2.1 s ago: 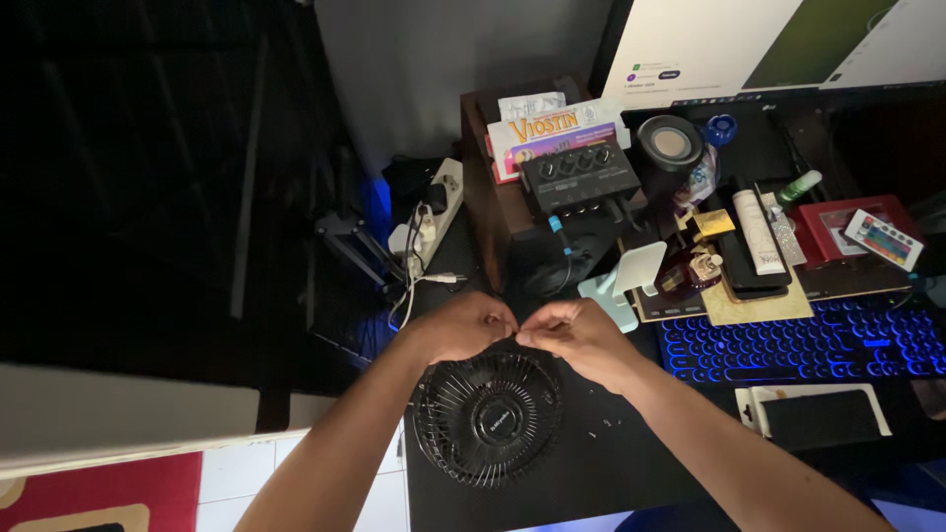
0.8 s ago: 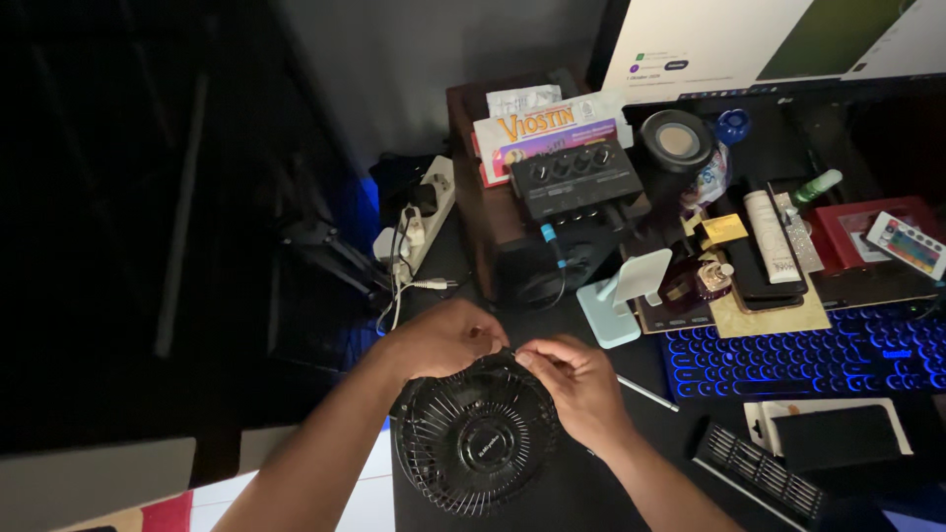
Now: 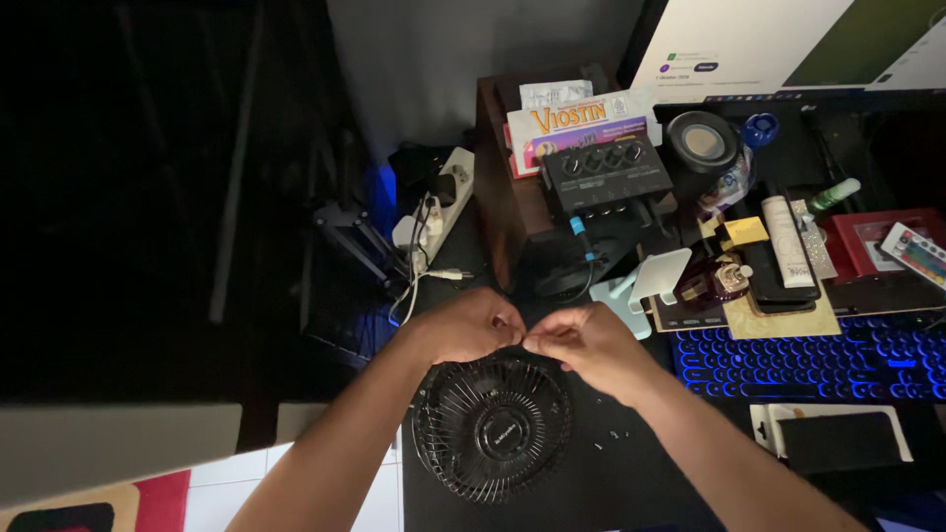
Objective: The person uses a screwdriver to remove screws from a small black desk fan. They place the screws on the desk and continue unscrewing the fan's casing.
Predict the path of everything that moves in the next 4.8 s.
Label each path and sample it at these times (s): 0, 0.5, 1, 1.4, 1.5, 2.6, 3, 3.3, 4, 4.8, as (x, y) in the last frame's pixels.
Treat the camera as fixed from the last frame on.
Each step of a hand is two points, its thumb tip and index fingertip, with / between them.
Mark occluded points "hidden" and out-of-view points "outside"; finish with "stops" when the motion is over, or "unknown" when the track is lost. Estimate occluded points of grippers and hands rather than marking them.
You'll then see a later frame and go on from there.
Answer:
left hand: (517, 340)/(519, 342) (513, 346)/(514, 342) (524, 351)/(516, 338) (529, 356)/(515, 344) (523, 355)/(513, 345) stops
right hand: (526, 345)/(526, 345) (529, 346)/(531, 346) (540, 349)/(530, 346) (550, 344)/(539, 342) (579, 342)/(575, 341) (561, 368)/(558, 361) (529, 340)/(518, 336) (523, 337)/(516, 336) (526, 337)/(515, 342) (543, 353)/(528, 347)

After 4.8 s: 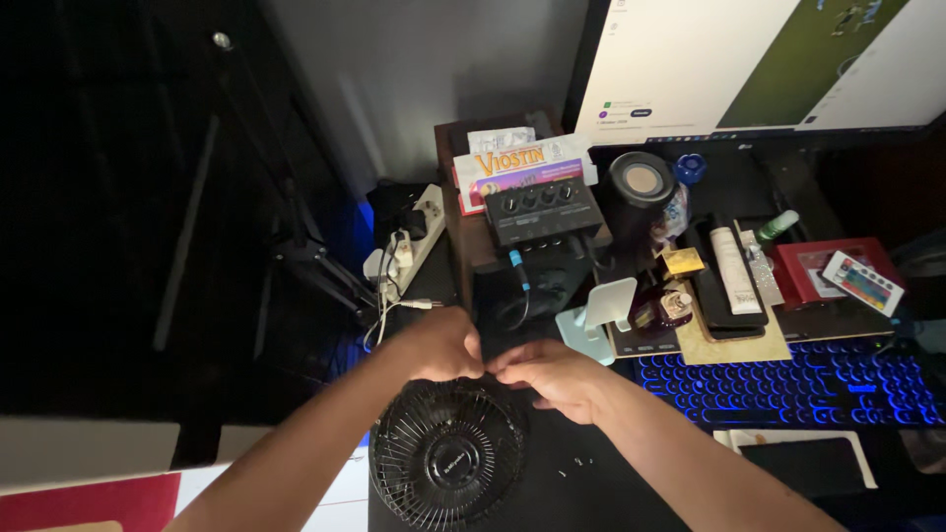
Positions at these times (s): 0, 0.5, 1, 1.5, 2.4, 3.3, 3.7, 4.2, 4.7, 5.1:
slim silver screwdriver: (622, 424) (622, 424) (622, 424) (588, 427) (605, 492) outside outside outside outside outside
right hand: (501, 376)/(491, 371) (529, 392)/(524, 374) (572, 401)/(568, 382) (621, 429)/(626, 429) (604, 514)/(616, 509) (516, 453)/(527, 428) (513, 443)/(523, 423) (522, 434)/(521, 417) (511, 431)/(523, 427) (501, 423)/(520, 420)

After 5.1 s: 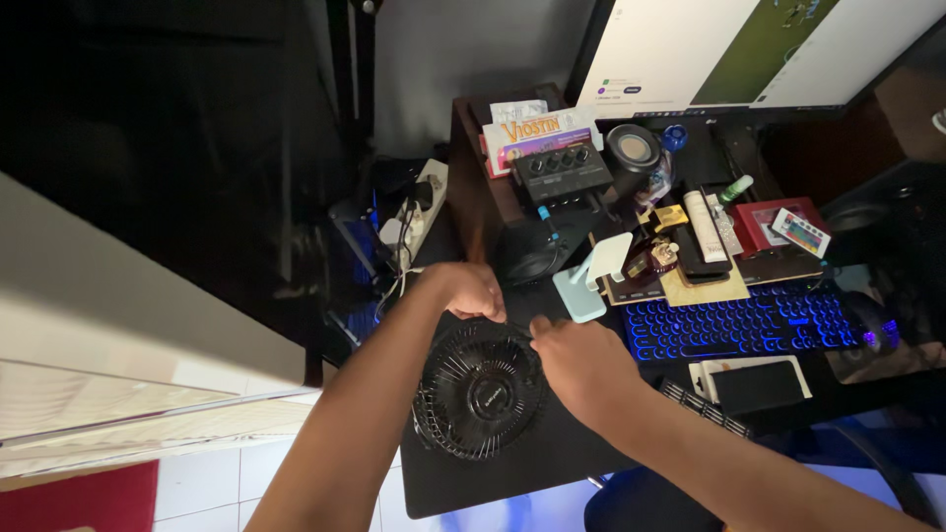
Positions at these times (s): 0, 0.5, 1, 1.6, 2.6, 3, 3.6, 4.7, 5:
left hand: (500, 319)/(496, 320) (506, 317)/(506, 317) (510, 316)/(507, 314) (504, 319)/(504, 316) (502, 319)/(508, 311) (502, 321)/(507, 312) (501, 318)/(508, 308) (502, 314)/(508, 305) (504, 310)/(507, 299)
right hand: (534, 343)/(547, 341) (534, 346)/(547, 348) (546, 358)/(550, 354) (545, 362)/(542, 346) (528, 348)/(534, 343) (525, 348)/(539, 348) (530, 354)/(539, 340) (542, 349)/(539, 336) (540, 344)/(539, 334)

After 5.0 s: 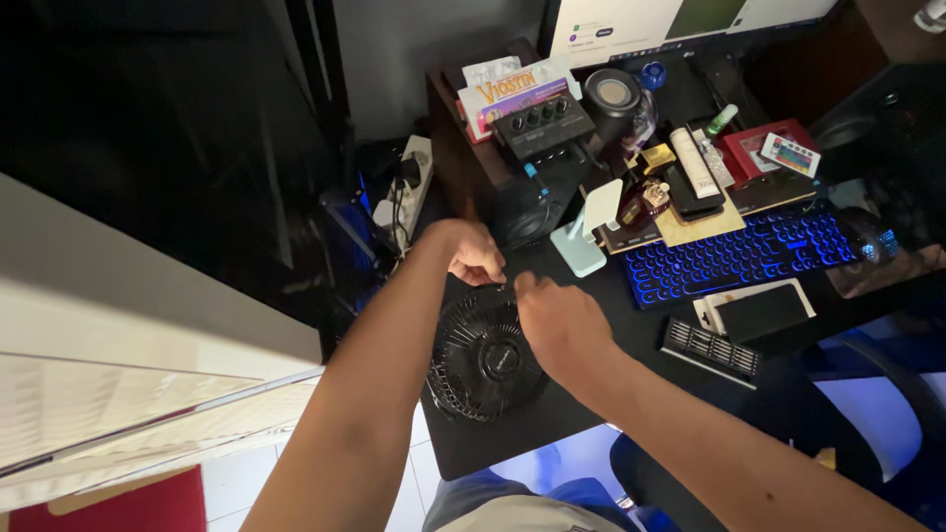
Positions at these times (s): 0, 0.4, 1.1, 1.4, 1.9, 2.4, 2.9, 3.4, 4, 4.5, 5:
left hand: (501, 280)/(503, 269) (499, 283)/(502, 274) (490, 317)/(500, 276) (491, 318)/(499, 281) (492, 320)/(494, 287) stops
right hand: (538, 307)/(536, 298) (525, 307)/(531, 302) (537, 309)/(533, 300) (529, 308)/(537, 297) (530, 305)/(540, 296) (528, 309)/(527, 301) (526, 313)/(521, 300) (535, 318)/(538, 317) (524, 307)/(532, 309) stops

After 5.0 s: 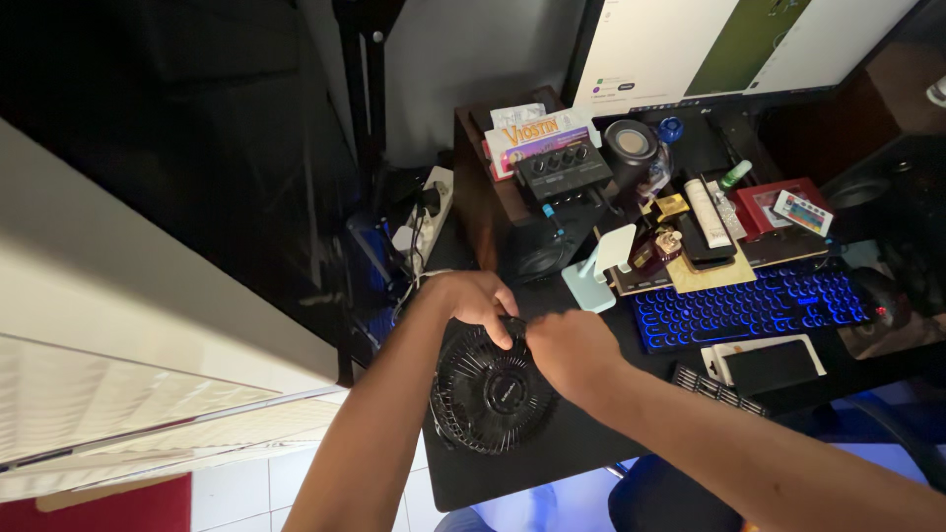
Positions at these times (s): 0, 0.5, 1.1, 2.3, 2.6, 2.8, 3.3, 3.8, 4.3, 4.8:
right hand: (538, 346)/(545, 342) (545, 343)/(548, 345) (533, 333)/(549, 336) (537, 338)/(537, 320) (539, 340)/(543, 341) (535, 341)/(544, 332) (541, 338)/(548, 333) (539, 335)/(546, 338) (536, 332)/(551, 340) (545, 340)/(554, 342)

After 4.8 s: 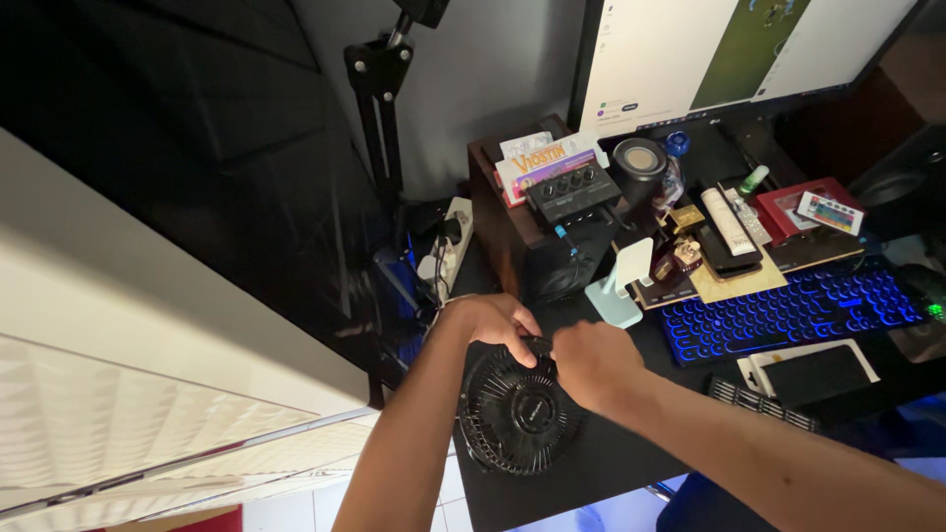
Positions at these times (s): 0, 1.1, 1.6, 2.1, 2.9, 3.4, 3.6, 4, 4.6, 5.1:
slim silver screwdriver: (544, 346) (546, 341) (550, 330) (536, 355) (539, 344) (539, 344) (532, 350) (542, 344) (545, 344) (600, 354)
left hand: (526, 367)/(534, 342) (549, 345)/(551, 328) (599, 483)/(585, 384) (533, 401)/(501, 311) (529, 403)/(528, 332) (531, 406)/(534, 335) (533, 402)/(538, 340) (531, 400)/(532, 329) (532, 402)/(531, 332) (553, 415)/(486, 341)
right hand: (562, 360)/(571, 361) (563, 353)/(563, 331) (569, 346)/(562, 345) (566, 362)/(562, 357) (567, 354)/(564, 351) (560, 357)/(566, 352) (566, 362)/(564, 357) (553, 346)/(568, 339) (554, 348)/(571, 354) (611, 361)/(607, 349)

